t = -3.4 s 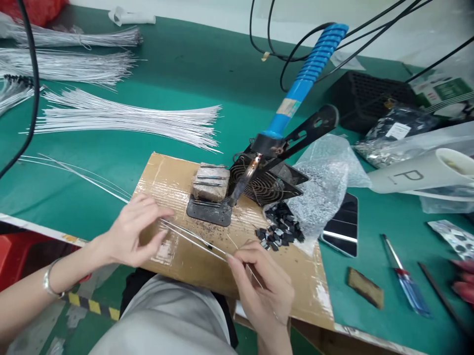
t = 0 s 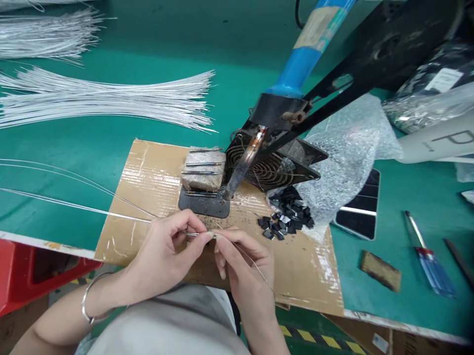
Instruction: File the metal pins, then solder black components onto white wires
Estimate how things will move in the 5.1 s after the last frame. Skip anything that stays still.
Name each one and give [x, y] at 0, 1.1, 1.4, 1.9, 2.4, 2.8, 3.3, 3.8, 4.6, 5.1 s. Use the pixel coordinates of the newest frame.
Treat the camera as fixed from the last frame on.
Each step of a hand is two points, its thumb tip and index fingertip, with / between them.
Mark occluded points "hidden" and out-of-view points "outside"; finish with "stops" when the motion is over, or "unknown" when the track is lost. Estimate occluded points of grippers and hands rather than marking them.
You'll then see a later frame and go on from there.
pair of thin white wires: [105, 212] [105, 210] [104, 210] [103, 216] [103, 220] [104, 220] [106, 220] [106, 218] [106, 215] [103, 222]
silver solder wire: [253, 262] [254, 260] [254, 260] [251, 257] [258, 262] [252, 263] [253, 261] [256, 259] [255, 260] [274, 269]
left hand: [209, 233]/[204, 244] [208, 230]/[203, 242] [207, 229]/[202, 241] [206, 229]/[202, 241] [207, 226]/[201, 238] [208, 228]/[203, 238] [207, 228]/[202, 238] [206, 231]/[203, 243] [206, 229]/[203, 237] [202, 225]/[201, 231]
right hand: [218, 237]/[213, 234] [220, 235]/[214, 238] [219, 234]/[214, 239] [219, 232]/[213, 237] [231, 233]/[218, 226] [218, 236]/[212, 234] [219, 234]/[214, 237] [222, 236]/[218, 242] [221, 234]/[216, 237] [276, 234]/[230, 232]

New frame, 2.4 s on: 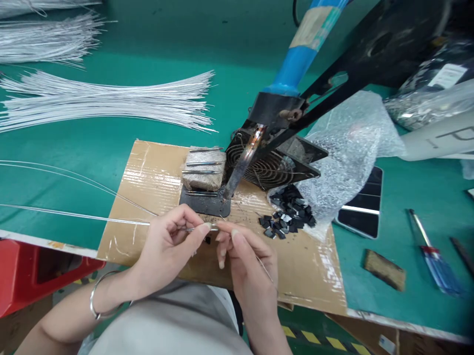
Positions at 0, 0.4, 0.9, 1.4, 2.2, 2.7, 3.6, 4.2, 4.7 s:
pair of thin white wires: [105, 219] [106, 219] [108, 219] [108, 217] [108, 214] [106, 221] [134, 189] [114, 190] [117, 192]
silver solder wire: [258, 260] [253, 261] [253, 259] [257, 257] [255, 258] [275, 267] [301, 280] stops
small black component: hidden hidden hidden hidden hidden hidden [268, 225] [258, 229] [257, 232]
left hand: [208, 225]/[202, 237] [209, 227]/[204, 236] [208, 227]/[203, 237] [206, 230]/[204, 242] [207, 228]/[204, 236] [203, 224]/[202, 230] [198, 230]/[199, 236] [203, 228]/[203, 237] [205, 228]/[206, 236]
right hand: [232, 232]/[219, 225] [218, 235]/[213, 232] [219, 233]/[215, 235] [222, 234]/[219, 241] [222, 232]/[216, 236] [277, 232]/[231, 231] [269, 227]/[268, 224] [263, 232]/[264, 234] [258, 234]/[259, 229]

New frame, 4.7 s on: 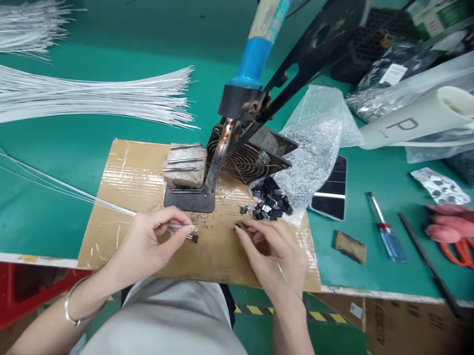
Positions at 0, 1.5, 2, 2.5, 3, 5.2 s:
pair of thin white wires: [92, 196] [90, 197] [93, 196] [94, 196] [96, 195] [101, 184]
silver solder wire: [278, 266] [252, 253] [239, 251] [238, 251] hidden [246, 245]
small black component: [240, 225] [212, 229] [200, 225] [201, 224] [203, 222] [207, 199]
left hand: [189, 225]/[190, 233] [191, 223]/[192, 231] [194, 221]/[194, 233] [193, 219]/[194, 231] [194, 218]/[193, 227] [197, 196]/[198, 201]
right hand: [241, 227]/[241, 222] [216, 223]/[213, 224] [205, 220]/[203, 222] [205, 220]/[203, 222] [229, 221]/[209, 210] [221, 218]/[224, 229]

